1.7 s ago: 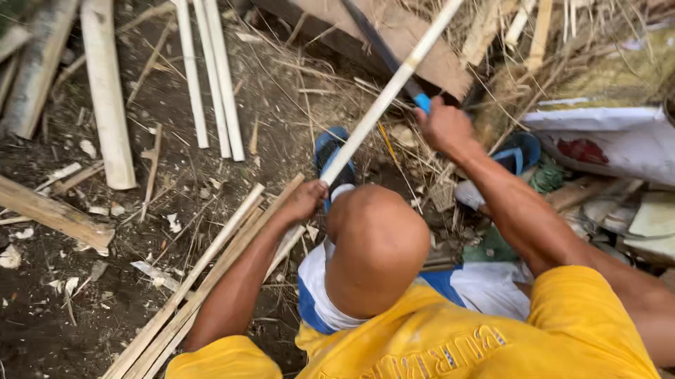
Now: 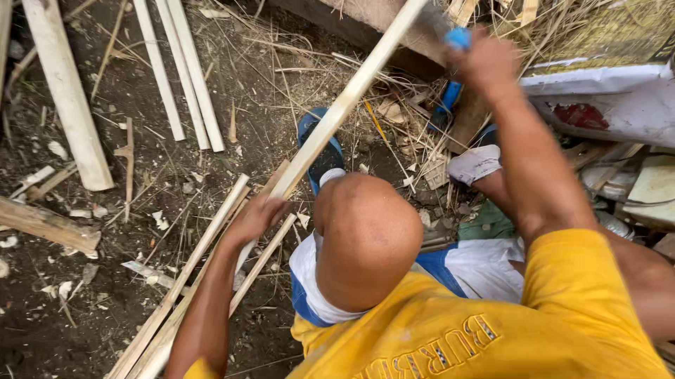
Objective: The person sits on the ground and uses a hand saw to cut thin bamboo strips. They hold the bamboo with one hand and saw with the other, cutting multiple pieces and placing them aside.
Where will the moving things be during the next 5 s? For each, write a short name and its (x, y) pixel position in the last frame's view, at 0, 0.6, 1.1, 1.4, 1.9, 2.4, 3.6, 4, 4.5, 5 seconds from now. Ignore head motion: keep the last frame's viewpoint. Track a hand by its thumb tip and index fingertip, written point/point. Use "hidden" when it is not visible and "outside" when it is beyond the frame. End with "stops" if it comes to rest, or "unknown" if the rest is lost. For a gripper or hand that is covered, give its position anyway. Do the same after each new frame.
machete with blue handle: (438, 23) (426, 46) (336, 83) (401, 51) (385, 67) (324, 90) (480, 58) (492, 67) (407, 61) (417, 103)
long bamboo strip: (322, 132) (326, 139) (335, 126) (327, 134) (330, 131) (327, 133) (276, 127) stops
thin bamboo offcut: hidden hidden hidden hidden hidden hidden (367, 104) (365, 94) (361, 82) hidden
left hand: (277, 200)/(281, 174) (356, 108)/(354, 116) (332, 144)/(326, 157) (310, 162)/(321, 168) (311, 170)/(310, 183) (304, 183)/(301, 193) (374, 108)/(357, 70) (367, 98)/(367, 107) (346, 110)/(346, 89) outside
right hand: (438, 69)/(461, 62) (439, 93)/(449, 85) (428, 75)/(428, 76) (413, 94)/(433, 93) (398, 90)/(419, 90) (396, 102)/(417, 94) (457, 98)/(445, 113) (470, 125)/(462, 102) (414, 115)/(413, 120) (416, 123)/(420, 134)

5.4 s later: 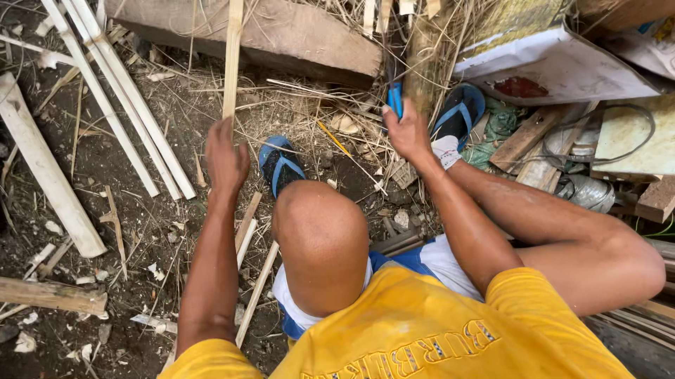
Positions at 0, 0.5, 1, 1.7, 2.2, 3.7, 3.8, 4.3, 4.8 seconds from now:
machete with blue handle: (390, 63) (348, 70) (304, 129) (295, 155) (319, 97) (297, 173) (361, 70) (330, 76) (322, 97)
long bamboo strip: (231, 74) (282, 151) (279, 158) (287, 171) (286, 175) (281, 169) (273, 180) (249, 199) (154, 198)
left hand: (242, 142)/(228, 118) (279, 184)/(276, 170) (280, 173)/(277, 176) (289, 184)/(295, 190) (288, 189)/(282, 180) (283, 191)/(287, 199) (269, 209)/(271, 199) (290, 162)/(295, 155) (227, 150)/(211, 127)
right hand: (389, 109)/(397, 112) (373, 116)/(383, 109) (353, 144)/(371, 130) (352, 164)/(366, 149) (358, 137)/(378, 129) (359, 158)/(375, 144) (378, 104)/(401, 106) (352, 103)/(371, 101) (353, 129)/(368, 138)

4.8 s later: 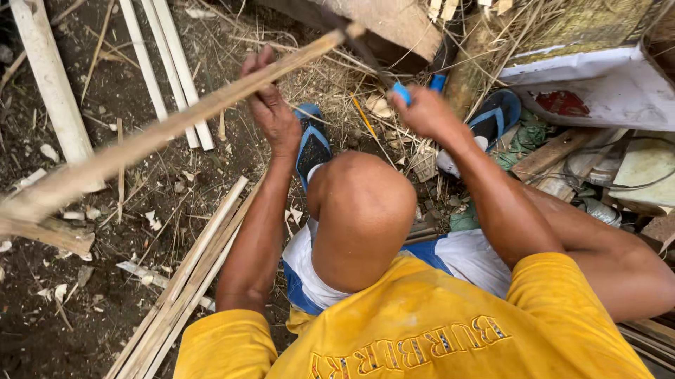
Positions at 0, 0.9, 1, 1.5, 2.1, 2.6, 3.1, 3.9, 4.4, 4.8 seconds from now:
machete with blue handle: (367, 55) (423, 45) (399, 49) (317, 137) (455, 24) (349, 100) outside (424, 26) (330, 126) (417, 30)
long bamboo strip: (190, 116) (329, 117) (329, 112) (312, 127) (291, 157) (295, 151) (276, 178) (292, 158) (305, 143) (316, 117)
left hand: (266, 85)/(252, 58) (330, 118)/(336, 113) (331, 120)/(335, 122) (296, 154)/(298, 162) (277, 182)/(274, 182) (292, 161)/(288, 170) (257, 205)/(250, 198) (285, 178)/(280, 173) (305, 152)/(305, 154) (318, 123)/(318, 125)
right hand: (392, 95)/(402, 109) (427, 88)/(436, 85) (419, 95)/(425, 103) (377, 149)/(391, 135) (448, 59)/(465, 66) (389, 120)/(408, 110) (468, 28)/(480, 43) (426, 64)/(452, 69) (382, 146)/(399, 132) (434, 63)/(456, 68)

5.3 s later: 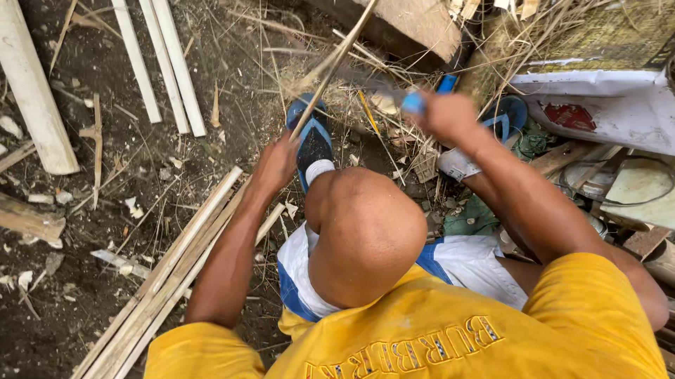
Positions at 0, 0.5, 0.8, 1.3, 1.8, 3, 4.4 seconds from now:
machete with blue handle: (359, 79) (363, 75) (392, 67) (357, 64) (397, 49) (329, 87) (317, 84)
long bamboo strip: (298, 128) (287, 150) (278, 157) (290, 152) (284, 148) (314, 104) (308, 138)
left hand: (295, 143)/(293, 140) (287, 159)/(279, 161) (275, 168)/(269, 167) (289, 161)/(290, 167) (270, 166)/(272, 163) (313, 113)/(308, 104) (307, 139)/(313, 156)
right hand: (411, 114)/(424, 100) (395, 113)/(413, 106) (424, 106)/(446, 94) (386, 128)/(403, 123) (425, 91)/(446, 89) (390, 124)/(407, 115) (362, 135)/(383, 128)

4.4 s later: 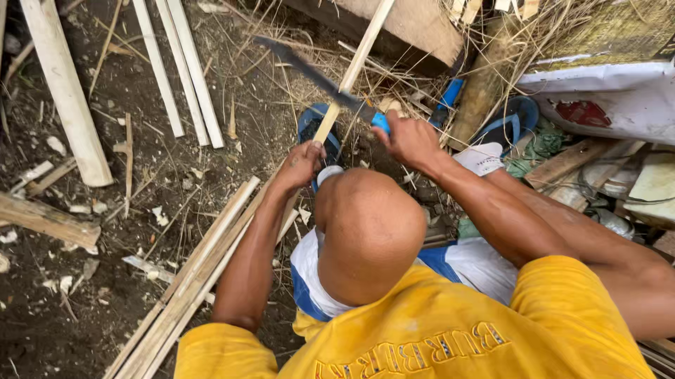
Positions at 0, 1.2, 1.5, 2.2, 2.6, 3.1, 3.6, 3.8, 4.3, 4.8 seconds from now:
machete with blue handle: (327, 86) (380, 67) (379, 51) (333, 118) (414, 34) (478, 35) (356, 107) (446, 29) (348, 107) (417, 41)
long bamboo strip: (319, 139) (290, 165) (289, 156) (307, 136) (277, 170) (272, 177) (292, 147) (286, 167) (295, 151) (333, 97)
left hand: (317, 141)/(323, 157) (289, 175)/(289, 173) (289, 164)/(285, 164) (310, 144)/(296, 148) (280, 176)/(266, 173) (272, 185)/(264, 182) (293, 158)/(284, 154) (281, 177)/(277, 176) (289, 158)/(294, 164) (339, 99)/(336, 96)
right hand: (371, 136)/(392, 128) (415, 108)/(438, 92) (409, 96)/(428, 88) (379, 147)/(395, 133) (427, 72)/(454, 71) (465, 68)/(476, 72) (396, 131)/(406, 110) (452, 60)/(469, 69) (386, 128)/(404, 117) (425, 71)/(440, 82)

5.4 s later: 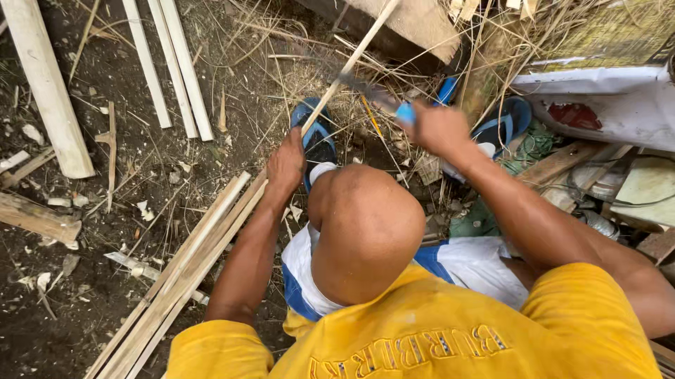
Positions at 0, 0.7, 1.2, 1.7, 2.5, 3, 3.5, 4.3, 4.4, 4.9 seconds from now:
machete with blue handle: (353, 82) (350, 68) (294, 104) (257, 106) (277, 71) (416, 37) (387, 42) (388, 30) (314, 103) (342, 52)
long bamboo strip: (304, 131) (222, 235) (145, 322) (191, 279) stops
pale bamboo slat: (173, 67) (173, 67) (173, 67) (173, 67) (223, 71) (372, 53) (367, 67) (361, 82) (363, 86) (352, 95)
left hand: (298, 135)/(295, 135) (304, 131)/(299, 113) (265, 212)/(256, 201) (205, 140)/(176, 131) (228, 142)/(243, 154) (334, 120)/(336, 135) (330, 128)/(331, 146) (329, 128)/(331, 146) (331, 129)/(333, 144) (334, 130)/(336, 142)
right hand: (404, 124)/(424, 116) (387, 119)/(403, 122) (346, 144)/(361, 139) (314, 150)/(333, 142) (325, 132)/(342, 125) (431, 101)/(443, 85) (413, 81)/(433, 77) (411, 85)/(423, 77) (390, 109)/(401, 97) (427, 69)/(448, 65)

